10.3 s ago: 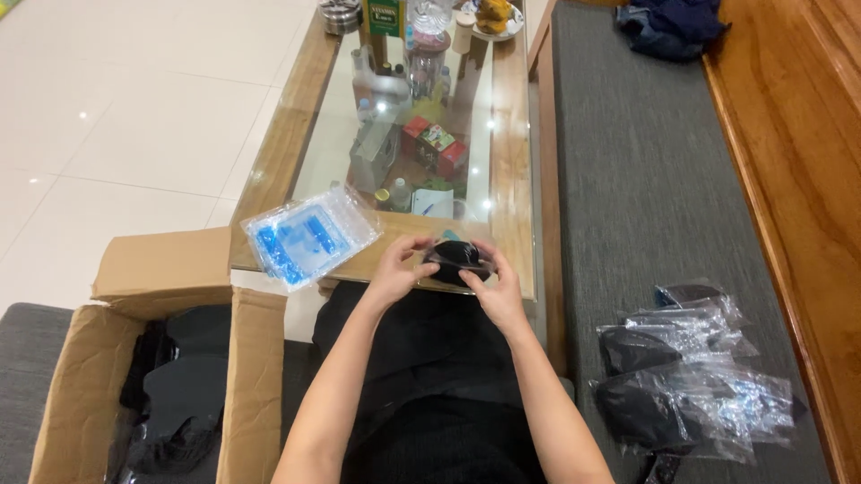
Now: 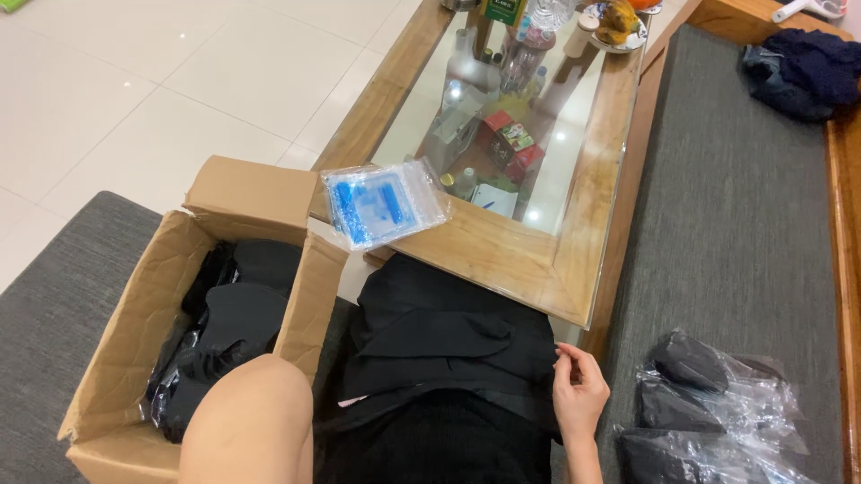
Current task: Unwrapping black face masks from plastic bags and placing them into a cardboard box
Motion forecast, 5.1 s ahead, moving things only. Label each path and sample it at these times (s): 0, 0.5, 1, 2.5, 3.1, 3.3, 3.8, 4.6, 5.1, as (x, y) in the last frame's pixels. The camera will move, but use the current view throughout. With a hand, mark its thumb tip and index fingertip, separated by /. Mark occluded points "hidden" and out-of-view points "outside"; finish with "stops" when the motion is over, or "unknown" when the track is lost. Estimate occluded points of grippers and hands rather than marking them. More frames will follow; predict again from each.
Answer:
stack of black face masks: (235, 329) (235, 329) hidden (162, 219) (501, 254) (501, 253) (499, 254) (498, 252) (440, 280)
right hand: (567, 356)/(558, 347) (570, 354)/(560, 344) (537, 349)/(531, 339) (481, 352)/(472, 346) (506, 273)/(529, 241) (509, 269)/(517, 248) (499, 273)/(510, 250) (492, 269)/(507, 259) (453, 298)/(477, 274)

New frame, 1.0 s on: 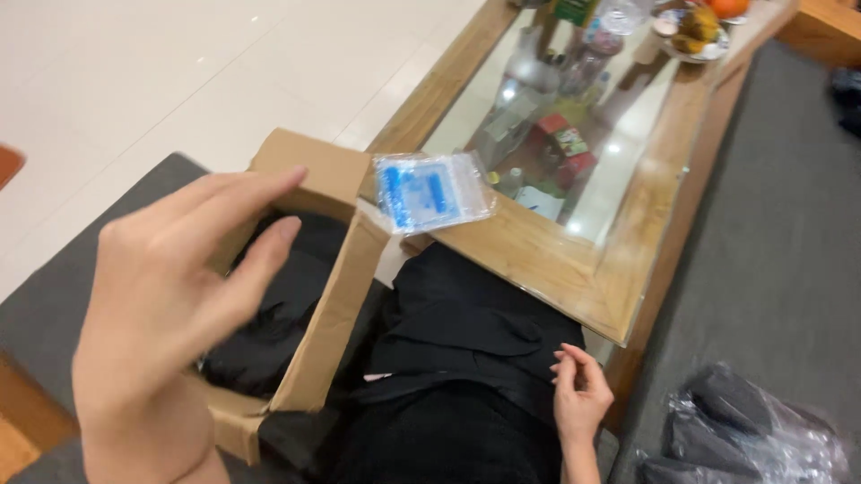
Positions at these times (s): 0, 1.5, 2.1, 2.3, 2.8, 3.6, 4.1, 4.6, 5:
stack of black face masks: hidden (232, 181) (544, 257) (543, 257) (541, 257) (539, 256) (476, 276) (470, 263) (455, 265)
left hand: (286, 225)/(294, 183) (230, 198)/(212, 193) (532, 263)/(547, 243) (535, 269)/(557, 238) (521, 271)/(552, 235) (520, 304)/(507, 286) (479, 295)/(475, 282) (478, 281)/(466, 263) (479, 288)/(467, 265)
right hand: (568, 358)/(563, 348) (509, 353)/(500, 346) (547, 277)/(575, 247) (549, 274)/(560, 254) (538, 277)/(552, 255) (531, 272)/(548, 264) (488, 295)/(515, 275) (494, 293)/(514, 262) (493, 282)/(492, 275)

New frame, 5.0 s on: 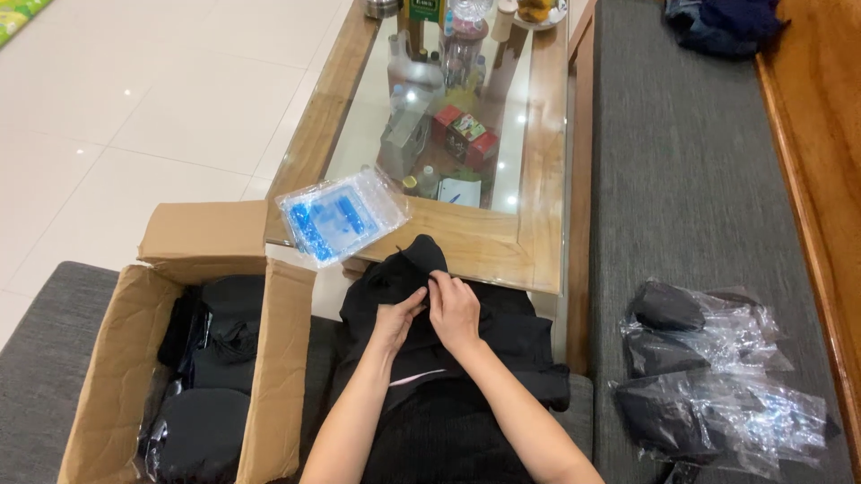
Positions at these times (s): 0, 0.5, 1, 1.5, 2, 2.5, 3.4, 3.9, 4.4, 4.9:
black face mask: (417, 265) (487, 247) (492, 250) (492, 250) (492, 250) (492, 250) hidden hidden hidden hidden
right hand: (432, 281)/(430, 275) (502, 260)/(505, 263) (479, 267)/(483, 243) (477, 268)/(481, 246) (432, 276)/(437, 248) (427, 283)/(431, 255) (492, 260)/(494, 260) (508, 263)/(518, 257) (505, 263)/(514, 252) (455, 261)/(451, 253)

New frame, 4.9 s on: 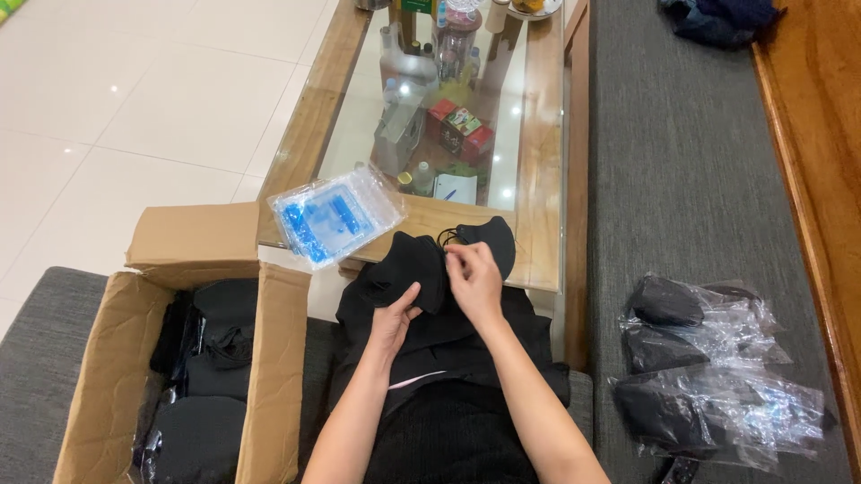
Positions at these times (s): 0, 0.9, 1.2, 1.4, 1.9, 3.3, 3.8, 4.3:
black face mask: hidden (409, 268) (461, 237) (485, 239) (487, 245) stops
right hand: (449, 257)/(445, 249) (434, 274)/(433, 268) (480, 259)/(481, 255) (499, 262)/(503, 259) (501, 262)/(514, 248) (425, 277)/(432, 240) (422, 261)/(423, 257) (425, 281)/(426, 275)

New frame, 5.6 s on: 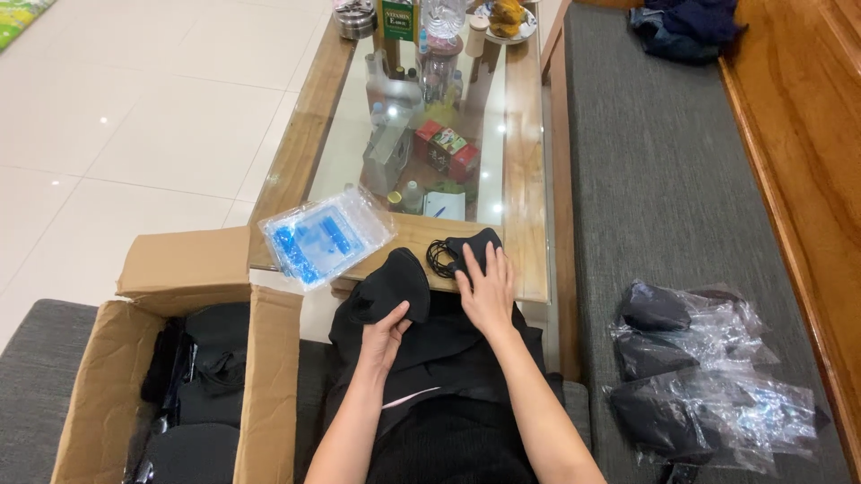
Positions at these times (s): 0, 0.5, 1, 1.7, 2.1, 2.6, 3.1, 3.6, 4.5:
black face mask: hidden hidden hidden hidden (398, 284) (455, 247) (477, 253) stops
right hand: (461, 272)/(466, 246) (453, 273)/(458, 249) (409, 283)/(408, 254) (412, 292)/(416, 272) (417, 297)/(414, 292) (471, 267)/(471, 264) (495, 267)/(503, 260) (467, 271)/(468, 248) (465, 269)/(472, 241)

